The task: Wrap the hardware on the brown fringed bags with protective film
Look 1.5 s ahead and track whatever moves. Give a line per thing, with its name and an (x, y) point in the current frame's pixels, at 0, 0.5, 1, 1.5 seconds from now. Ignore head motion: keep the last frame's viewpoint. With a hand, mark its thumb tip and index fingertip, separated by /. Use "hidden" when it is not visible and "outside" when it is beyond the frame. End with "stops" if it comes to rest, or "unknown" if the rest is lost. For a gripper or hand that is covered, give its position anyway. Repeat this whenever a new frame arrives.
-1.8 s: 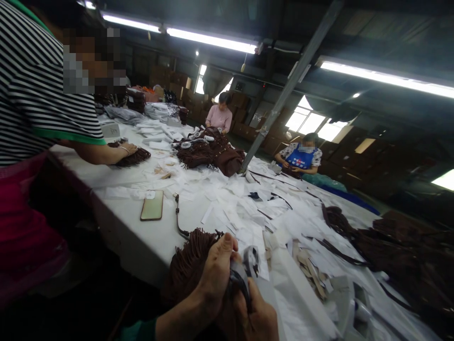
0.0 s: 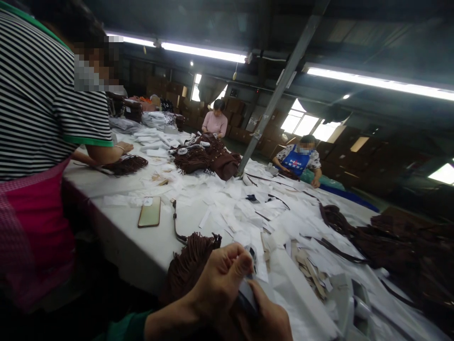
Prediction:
film-wrapped bag strap: (247, 296) (243, 287) (243, 280) hidden
left hand: (251, 255)/(247, 272) (256, 276)/(250, 281) (265, 292)/(252, 280) (217, 216)/(214, 216)

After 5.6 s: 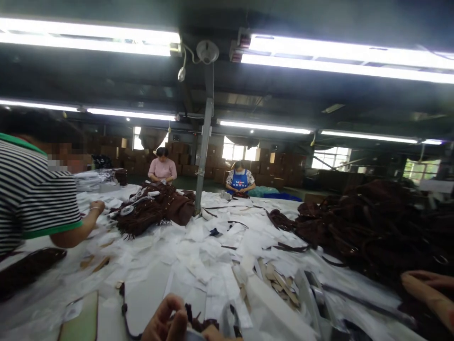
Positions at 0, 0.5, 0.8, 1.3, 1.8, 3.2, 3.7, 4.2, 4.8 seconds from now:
film-wrapped bag strap: hidden (202, 335) (200, 304) (216, 283) (194, 257) (210, 283) (214, 285) (213, 274) (213, 288)

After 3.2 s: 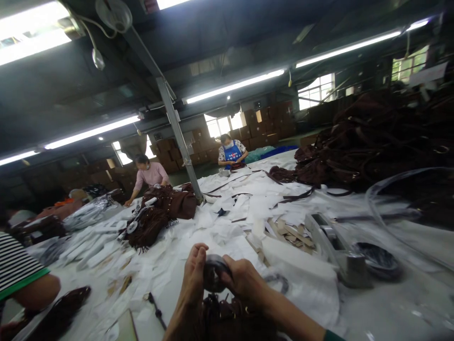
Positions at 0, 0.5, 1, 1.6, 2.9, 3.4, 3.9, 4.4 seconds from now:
film-wrapped bag strap: (215, 272) (218, 273) (215, 263) (221, 274) (225, 282) (227, 299) (232, 293) (228, 306)
left hand: (205, 247)/(207, 251) (201, 246)/(203, 253) (204, 238)/(204, 245) (215, 241)/(216, 248) (223, 271)/(225, 281) (220, 283)/(222, 307) (216, 280)/(224, 302) (226, 307)/(228, 313)
right hand: (214, 273)/(218, 272) (215, 271)/(223, 273) (213, 260)/(222, 262) (217, 273)/(224, 275) (232, 272)/(230, 271) (246, 309)/(247, 281) outside/(237, 323) (234, 316)/(227, 301)

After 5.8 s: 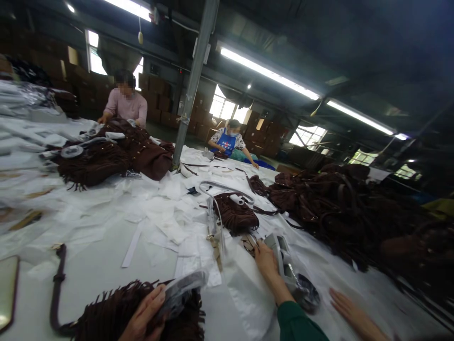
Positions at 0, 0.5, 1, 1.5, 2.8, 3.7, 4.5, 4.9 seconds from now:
small cardboard strip: hidden (250, 248) (227, 275) (212, 298) (172, 321) hidden (168, 281) (164, 285)
left hand: (167, 292)/(169, 283) (167, 291)/(169, 281) (166, 289)/(169, 286) (165, 291)/(165, 295) (155, 295)/(160, 297) (161, 297)/(166, 301) (169, 298)/(176, 289) (167, 296)/(173, 294)
right hand: (258, 245)/(255, 244) (258, 249)/(260, 252) (242, 279)/(241, 288) (222, 307)/(222, 306) (174, 320)/(174, 330) (170, 298)/(167, 300) (174, 297)/(173, 303) (173, 307)/(178, 307)

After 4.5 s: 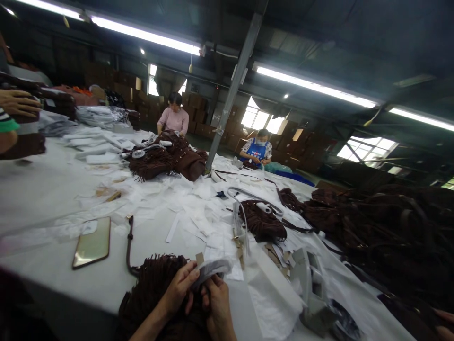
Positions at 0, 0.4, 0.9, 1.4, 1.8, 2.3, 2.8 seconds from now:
film-wrapped bag strap: (212, 272) (212, 269) (215, 277) (204, 284) (202, 278) (197, 283) (203, 289)
small cardboard strip: (200, 260) (197, 261) (202, 266) (205, 282) (203, 269) (201, 280) (204, 291)
left hand: (201, 269)/(206, 268) (200, 268)/(203, 271) (204, 276)/(207, 274) (205, 286)/(210, 283) (204, 274)/(203, 278) (200, 262)/(200, 278) (204, 267)/(205, 281)
right hand: (204, 271)/(202, 278) (204, 278)/(206, 283) (218, 284)/(211, 280) (207, 274)/(202, 279) (208, 281)/(202, 272) (205, 283)/(200, 274) (198, 294)/(198, 277)

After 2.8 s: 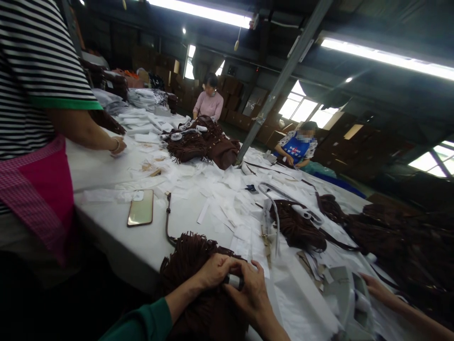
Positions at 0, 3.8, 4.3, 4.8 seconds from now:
right hand: (227, 282)/(230, 267) (384, 340)/outside unknown

